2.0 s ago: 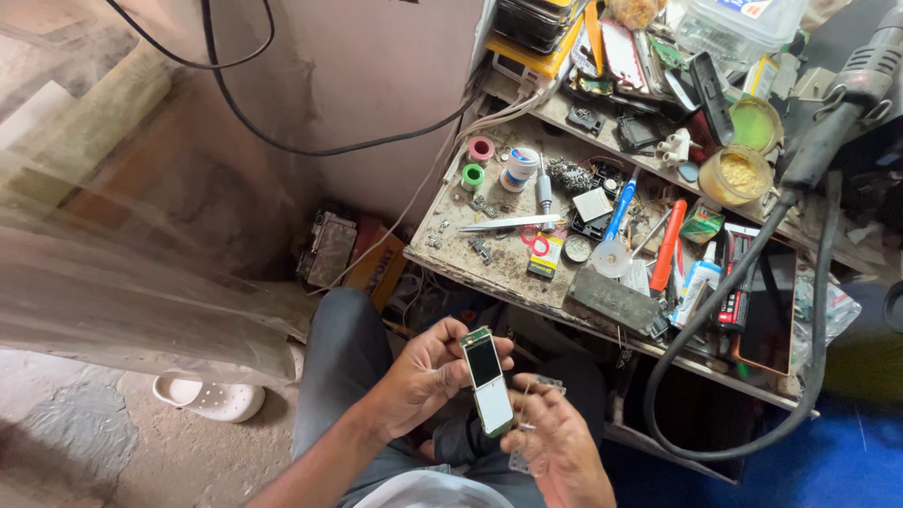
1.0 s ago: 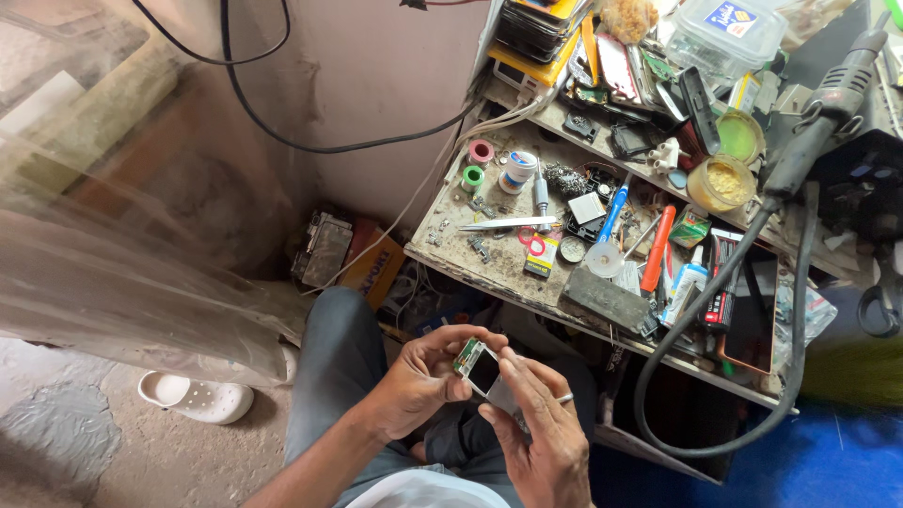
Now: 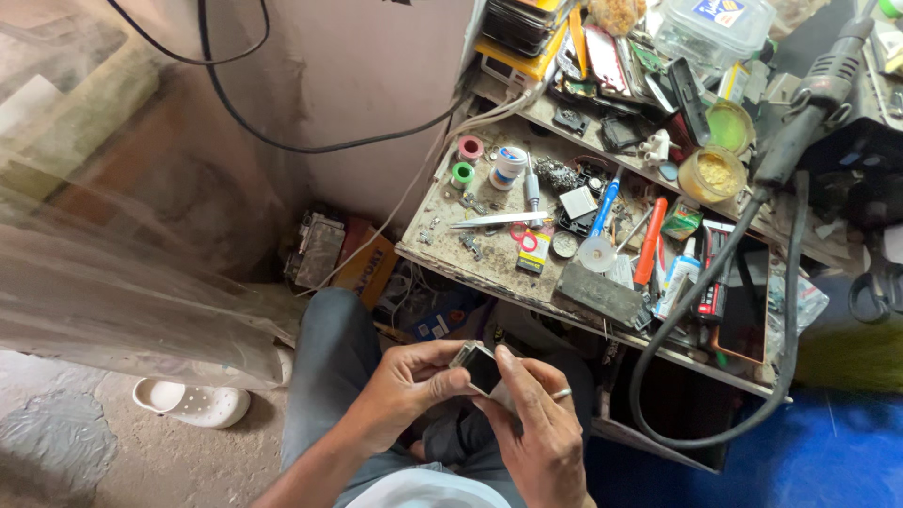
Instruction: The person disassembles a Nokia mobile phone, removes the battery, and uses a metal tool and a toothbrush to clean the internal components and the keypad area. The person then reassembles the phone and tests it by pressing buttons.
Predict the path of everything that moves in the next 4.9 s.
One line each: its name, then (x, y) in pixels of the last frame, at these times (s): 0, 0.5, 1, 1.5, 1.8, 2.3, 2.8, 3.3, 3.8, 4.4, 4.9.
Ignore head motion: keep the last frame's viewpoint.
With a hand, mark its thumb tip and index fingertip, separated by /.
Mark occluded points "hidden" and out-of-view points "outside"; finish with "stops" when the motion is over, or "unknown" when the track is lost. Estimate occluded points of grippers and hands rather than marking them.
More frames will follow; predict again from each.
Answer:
phone circuit board with screen: (488, 377) (492, 372) (488, 386) (493, 401) (492, 404) (493, 398) (499, 395) (486, 407) (482, 412) stops
clear plastic phone frame: (492, 381) (500, 376) (496, 388) (499, 403) (497, 405) (499, 400) (505, 397) hidden hidden hidden hidden
left hand: (460, 378)/(480, 352) (457, 366)/(467, 343) (449, 363)/(466, 359) (463, 393)/(474, 383) (457, 388)/(470, 386) (467, 373)/(474, 377) (451, 408)/(474, 382) (469, 414)/(479, 392) (464, 414)/(473, 401) (473, 427)/(481, 407) (470, 432)/(481, 415)
right hand: (474, 400)/(501, 348) (517, 393)/(506, 382) (517, 399)/(506, 388) (516, 398)/(507, 393) (514, 402)/(504, 400) (515, 403)/(503, 388) (531, 388)/(510, 365) (502, 420)/(510, 404) (493, 423)/(495, 402) (489, 431)/(492, 412) (490, 430)/(497, 417)

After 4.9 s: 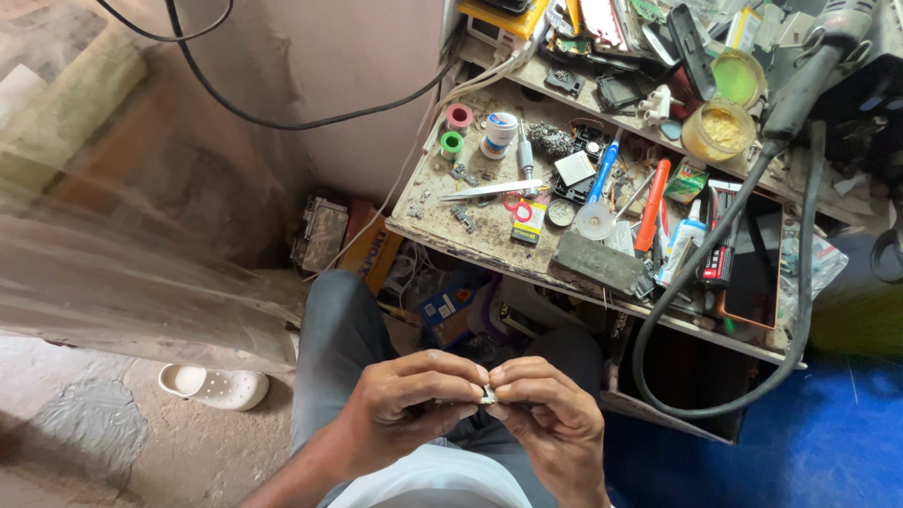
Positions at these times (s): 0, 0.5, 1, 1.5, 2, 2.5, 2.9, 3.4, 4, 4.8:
phone circuit board with screen: (488, 395) (486, 397) (485, 391) (482, 380) (487, 389) (503, 375) (622, 373) (635, 377) (642, 373) (706, 391)
clear plastic phone frame: hidden hidden hidden hidden (491, 391) (505, 378) hidden hidden hidden hidden
small white-backed LCD screen: (574, 168) (574, 168) (574, 168) (574, 168) (574, 168) (574, 168) (574, 168) (600, 196) (632, 231) (625, 235)
black phone housing: (571, 188) (571, 188) (571, 188) (571, 188) (571, 188) (571, 188) (571, 188) (571, 188) (571, 188) (581, 153)
left hand: (468, 414)/(478, 396) (466, 413)/(478, 398) (465, 399)/(471, 376) (452, 393)/(459, 373) (450, 436)/(462, 342) (479, 339)/(486, 355) (574, 171)/(552, 175) (579, 165)/(560, 171) (630, 223)/(611, 236) (584, 174)/(543, 169)
right hand: (492, 411)/(497, 398) (486, 416)/(491, 399) (491, 406)/(492, 382) (506, 396)/(500, 375) (529, 393)/(515, 365) (510, 409)/(531, 382) (613, 409)/(622, 393) (633, 412)/(633, 397) (643, 410)/(639, 397) (724, 432)/(687, 382)

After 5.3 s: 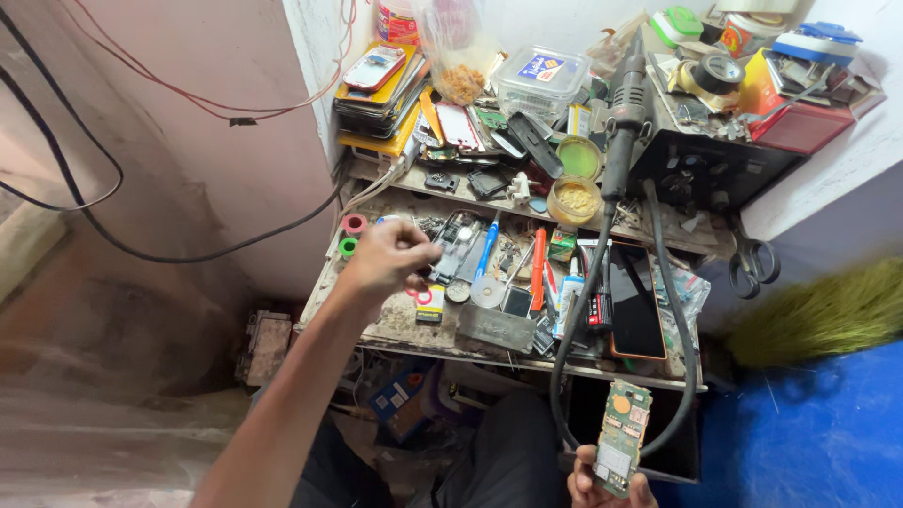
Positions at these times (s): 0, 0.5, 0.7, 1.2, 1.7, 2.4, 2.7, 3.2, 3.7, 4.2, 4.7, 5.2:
phone circuit board with screen: (621, 437) (522, 422) (456, 404) (405, 424) (419, 414) (494, 312) stops
black phone housing: (430, 257) (414, 350) (420, 378) (395, 404) (401, 412) (356, 427) (357, 428) (351, 429) (362, 434) (386, 440) (387, 446) (389, 453)
metal tweezers: (370, 290) (370, 290) (370, 290) (370, 290) (370, 290) (370, 290) (370, 290) (369, 263) (448, 362) (472, 381) (479, 414) (471, 419)
left hand: (441, 246)/(429, 248) (415, 362)/(423, 345) (417, 393)/(416, 344) (381, 411)/(392, 353) (379, 414)/(391, 358) (357, 414)/(365, 373) (361, 416)/(374, 379) (353, 420)/(369, 384) (363, 424)/(379, 380) (382, 422)/(407, 402) (389, 430)/(412, 412) (393, 438)/(413, 416)
right hand: (645, 475)/(614, 426) (546, 458)/(526, 427) (464, 448)/(482, 408) (414, 465)/(432, 420) (429, 449)/(451, 412) (496, 335)/(519, 318) (411, 300)/(407, 283) (404, 276)/(403, 257) (464, 362)/(459, 327) (488, 387)/(473, 375) (459, 416)/(460, 395) (447, 421)/(447, 402)

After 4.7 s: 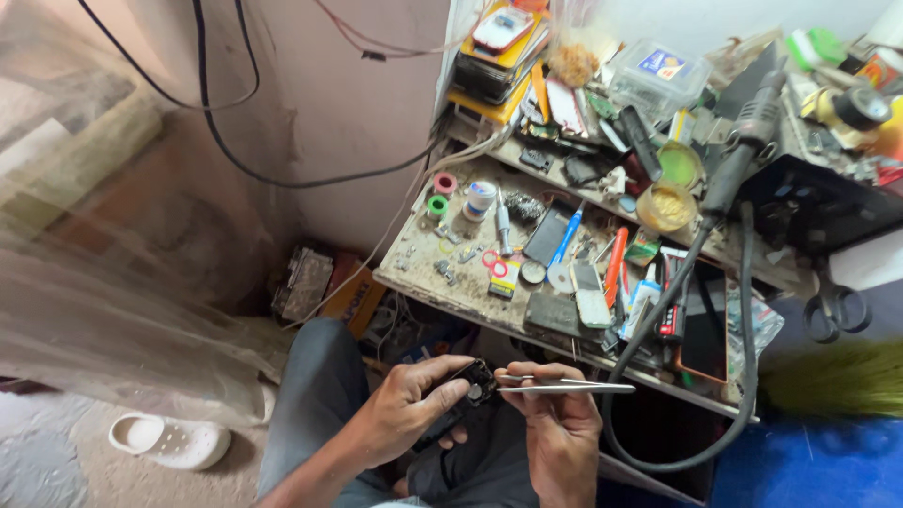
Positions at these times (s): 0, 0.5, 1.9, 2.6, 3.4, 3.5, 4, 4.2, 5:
black phone housing: (459, 399) (459, 407) (454, 416) (455, 416) (452, 417) (452, 417) (435, 414) (418, 415) (420, 412)
metal tweezers: (566, 388) (559, 391) (548, 395) (552, 394) (544, 401) (544, 402) (544, 338) (498, 298) (484, 262)
left hand: (465, 385)/(483, 373) (467, 393)/(483, 378) (466, 401)/(482, 390) (463, 404)/(481, 394) (460, 406)/(480, 394) (461, 406)/(479, 394) (437, 392)/(454, 362) (416, 393)/(435, 362) (421, 393)/(437, 360)
right hand: (529, 387)/(533, 367) (518, 389)/(520, 370) (506, 394)/(508, 377) (513, 395)/(513, 376) (501, 399)/(504, 382) (501, 401)/(503, 382) (537, 353)/(537, 323) (501, 310)/(507, 282) (606, 253)/(641, 264)

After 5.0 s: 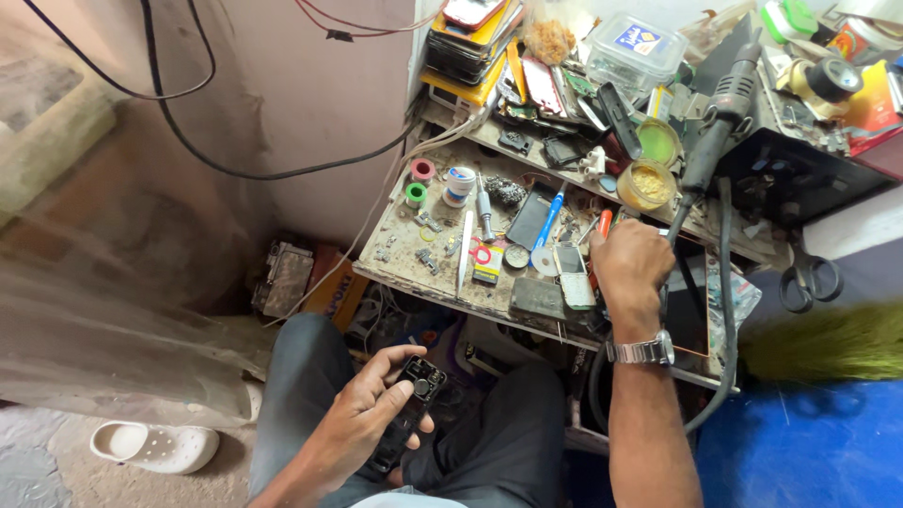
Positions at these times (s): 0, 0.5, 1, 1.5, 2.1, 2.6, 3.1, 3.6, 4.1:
black phone housing: (408, 405) (411, 403) (432, 410) (441, 420) stops
orange utility knife: (601, 240) (637, 224) (565, 342) (522, 411) (509, 414) (513, 412) (515, 414) (510, 413) (507, 416)
left hand: (408, 386)/(423, 351) (411, 385)/(425, 347) (431, 388)/(446, 361) (438, 398)/(453, 374) stops
right hand: (588, 234)/(623, 242) (633, 212)/(654, 211) (551, 377)/(563, 336) (492, 395)/(499, 390) (476, 395)/(476, 379) (481, 393)/(480, 379) (484, 391)/(482, 380) (479, 394)/(480, 382) (474, 392)/(476, 380)

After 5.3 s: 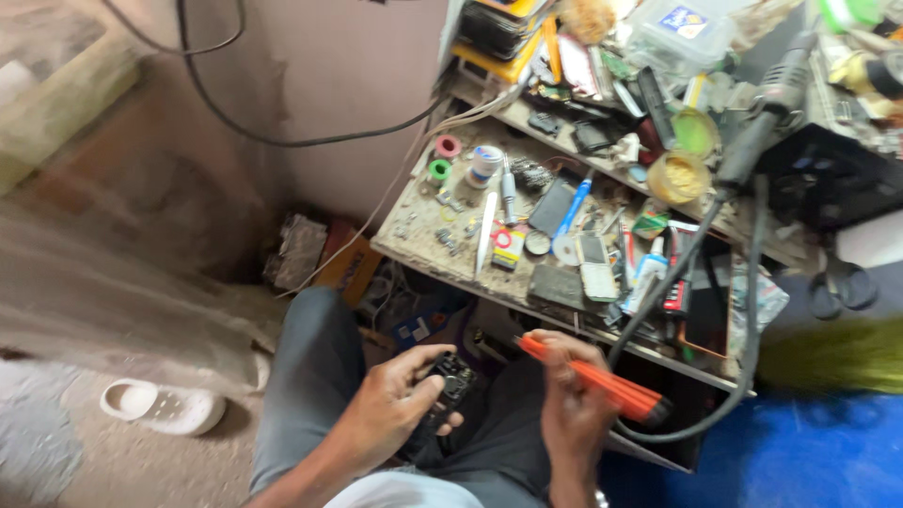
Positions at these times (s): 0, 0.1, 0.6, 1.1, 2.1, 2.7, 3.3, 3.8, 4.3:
phone circuit board with screen: (597, 267) (597, 267) (597, 263) (594, 280) (480, 400) (482, 395) (483, 395) (481, 393) (431, 400)
black phone housing: (442, 399) (432, 380) (446, 235) (459, 238) (441, 244) stops
orange utility knife: (594, 378) (645, 335) (629, 257) (665, 282) (538, 430) (530, 430) (527, 432) (528, 430) (629, 294)
left hand: (441, 380)/(454, 352) (431, 368)/(441, 338) (453, 227)/(445, 193) (487, 244)/(474, 208) (480, 385)/(487, 359) (481, 388)/(485, 354) (480, 386)/(484, 353) (479, 388)/(483, 352) (419, 380)/(429, 357)
right hand: (554, 343)/(549, 337) (611, 318)/(600, 317) (588, 271)/(619, 264) (608, 291)/(611, 280) (500, 393)/(509, 380) (494, 392)/(501, 378) (495, 390)/(500, 377) (493, 392)/(500, 378) (612, 296)/(622, 296)

